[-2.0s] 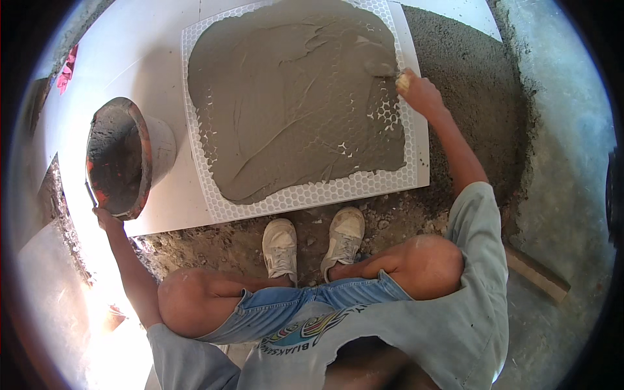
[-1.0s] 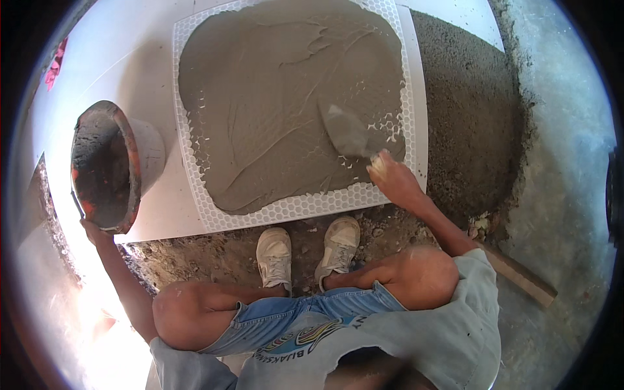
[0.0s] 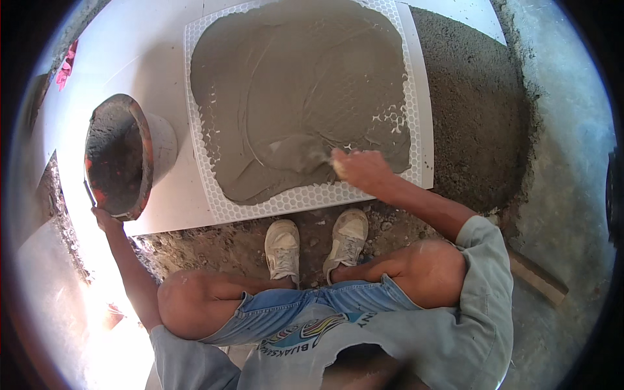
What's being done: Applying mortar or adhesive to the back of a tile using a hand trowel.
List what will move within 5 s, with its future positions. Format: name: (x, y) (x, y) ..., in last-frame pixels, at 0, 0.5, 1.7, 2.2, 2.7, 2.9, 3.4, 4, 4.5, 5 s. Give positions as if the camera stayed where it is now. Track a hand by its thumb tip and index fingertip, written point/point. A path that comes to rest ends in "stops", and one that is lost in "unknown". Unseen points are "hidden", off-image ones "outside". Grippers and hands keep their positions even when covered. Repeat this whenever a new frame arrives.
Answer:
hand trowel with wooden handle: (314, 156) (360, 173) (368, 78) (314, 78) (372, 170) (369, 184) (353, 121) (180, 131) (184, 144) (162, 140)
mortar-stained bucket: (127, 156) (126, 152) (133, 148) (127, 153) (127, 153) (128, 149) (125, 154) (134, 144) (136, 137) (136, 139)
left hand: (93, 208)/(102, 194) (95, 207)/(104, 194) (96, 207)/(105, 196) (95, 204)/(104, 192) (93, 204)/(102, 191) (94, 201)/(103, 186) (69, 186)/(81, 173) (74, 152)/(92, 146) (75, 142)/(92, 135) (74, 150)/(90, 139)
right hand: (343, 158)/(346, 147) (382, 191)/(391, 173) (367, 92)/(376, 90) (326, 89)/(330, 79) (390, 188)/(392, 175) (388, 210)/(393, 194) (382, 151)/(380, 120) (199, 128)/(204, 128) (206, 147)/(200, 131) (178, 148)/(180, 130)

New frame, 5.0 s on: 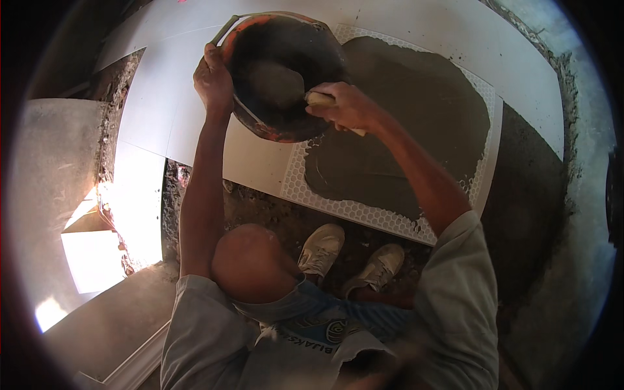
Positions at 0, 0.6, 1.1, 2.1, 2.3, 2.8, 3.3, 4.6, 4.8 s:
hand trowel with wooden handle: (296, 94) (422, 177) (420, 204) (448, 215) (410, 195) (412, 206) (377, 136) (440, 169) (453, 105)
mortar-stained bucket: (284, 76) (262, 75) (245, 79) (221, 85) stops
left hand: (210, 42)/(222, 48) (182, 67)/(198, 68) (179, 93)/(190, 94) (142, 127)/(144, 121) (170, 178)/(165, 153) (285, 134)/(290, 112) (308, 133)/(318, 119) (321, 165)/(332, 156) (341, 165)/(349, 155)
right hand: (310, 108)/(313, 97) (441, 211)/(446, 189) (434, 238)/(444, 221) (438, 232)/(439, 232) (407, 211)/(411, 209) (427, 232)/(431, 215) (400, 150)/(397, 138) (445, 190)/(448, 191) (458, 117)/(463, 119)

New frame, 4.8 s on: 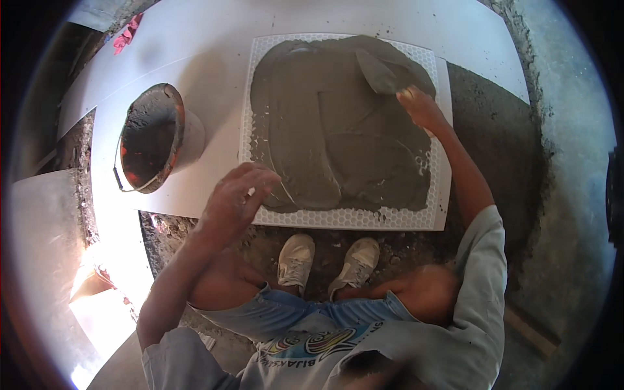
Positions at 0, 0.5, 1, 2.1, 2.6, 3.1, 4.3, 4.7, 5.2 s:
hand trowel with wooden handle: (388, 84) (310, 58) (348, 200) (414, 213) (396, 161) (406, 208) (366, 203) (348, 194) (356, 184)
left hand: (266, 190)/(273, 178) (238, 220)/(242, 207) (277, 192)/(284, 184) (248, 204)/(255, 197) (258, 197)/(264, 191) (254, 199)/(262, 194) (260, 199)/(266, 191) (246, 192)/(253, 184) (242, 173)/(253, 163)
right hand: (395, 95)/(403, 95) (327, 57)/(338, 54) (367, 214)/(373, 204) (404, 233)/(412, 227) (386, 174)/(390, 175) (427, 223)/(427, 210) (366, 233)/(372, 224) (375, 209)/(373, 193) (386, 183)/(375, 174)

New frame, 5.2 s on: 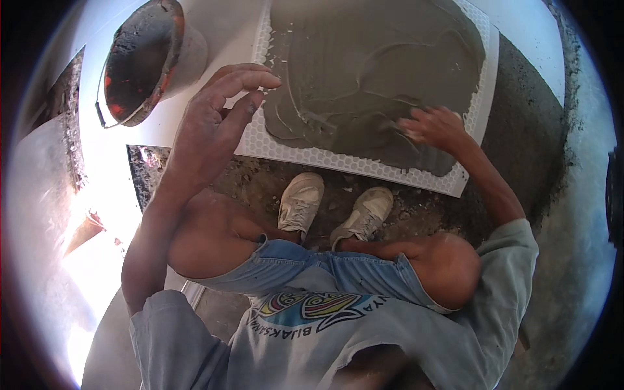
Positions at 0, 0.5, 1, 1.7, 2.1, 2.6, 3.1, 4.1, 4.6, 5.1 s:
hand trowel with wooden handle: (382, 127) (348, 41) (341, 80) (470, 50) (474, 63) (483, 46) (460, 103) (431, 158) (442, 117) (385, 150)
left hand: (258, 97)/(275, 85) (241, 92)/(261, 76) (243, 97)/(262, 82) (265, 94)/(284, 83) (274, 96)/(295, 83) (281, 93)/(298, 85) (281, 97)/(298, 89) (253, 109)/(271, 99) (255, 103)/(271, 92) (243, 106)/(261, 98)
right hand: (415, 133)/(405, 121) (372, 51)/(372, 45) (367, 91)/(369, 82) (470, 60)/(477, 62) (477, 80)/(486, 77) (490, 59)/(491, 63) (471, 124)/(474, 123) (424, 178)/(432, 172) (431, 136)/(437, 139) (392, 174)/(400, 163)

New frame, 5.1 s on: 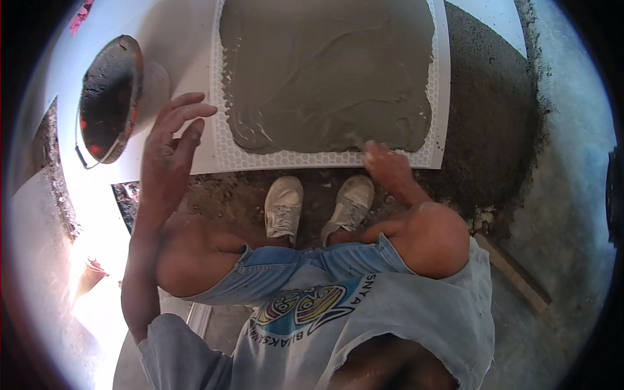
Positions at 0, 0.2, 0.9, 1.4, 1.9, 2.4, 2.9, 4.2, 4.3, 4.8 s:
hand trowel with wooden handle: (353, 139) (402, 146) (320, 140) (306, 130) (281, 92) (398, 110) (349, 147) (333, 120) (365, 94) (489, 86)
left hand: (201, 121)/(215, 111) (209, 119)/(224, 108) (211, 114)/(225, 103) (206, 112)/(219, 96) (205, 106)/(219, 91) (208, 109)/(224, 98) (203, 111)/(218, 99) (197, 120)/(213, 106) (198, 120)/(213, 106) (205, 119)/(219, 111)
right hand: (365, 160)/(371, 149) (401, 162)/(411, 155) (337, 163)/(345, 150) (334, 134)/(330, 123) (305, 97)/(307, 90) (401, 134)/(410, 128) (376, 170)/(379, 154) (357, 136)/(364, 124) (376, 105)/(383, 95) (499, 106)/(495, 103)

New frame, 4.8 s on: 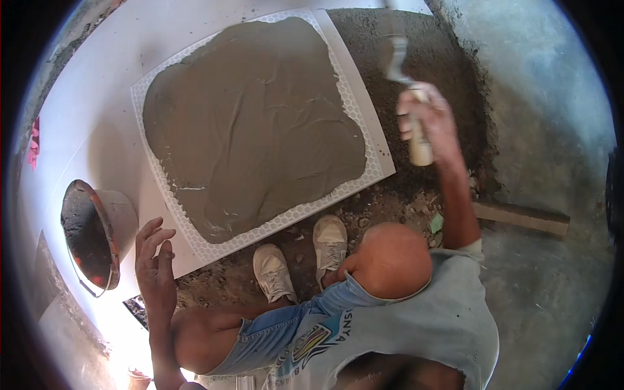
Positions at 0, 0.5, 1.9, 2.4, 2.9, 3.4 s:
hand trowel with wooden handle: (400, 74) (447, 98) (88, 193) (96, 216) stops
left hand: (165, 241)/(172, 230) (167, 238)/(174, 227) (250, 291)/(249, 279) (160, 258)/(158, 250) (190, 245)/(190, 243) (180, 237)/(188, 240)
right hand: (409, 96)/(406, 93) (458, 108)/(450, 114) (75, 247)/(72, 213) (397, 97)/(394, 95) (386, 167)/(385, 165) (377, 158)/(378, 162)

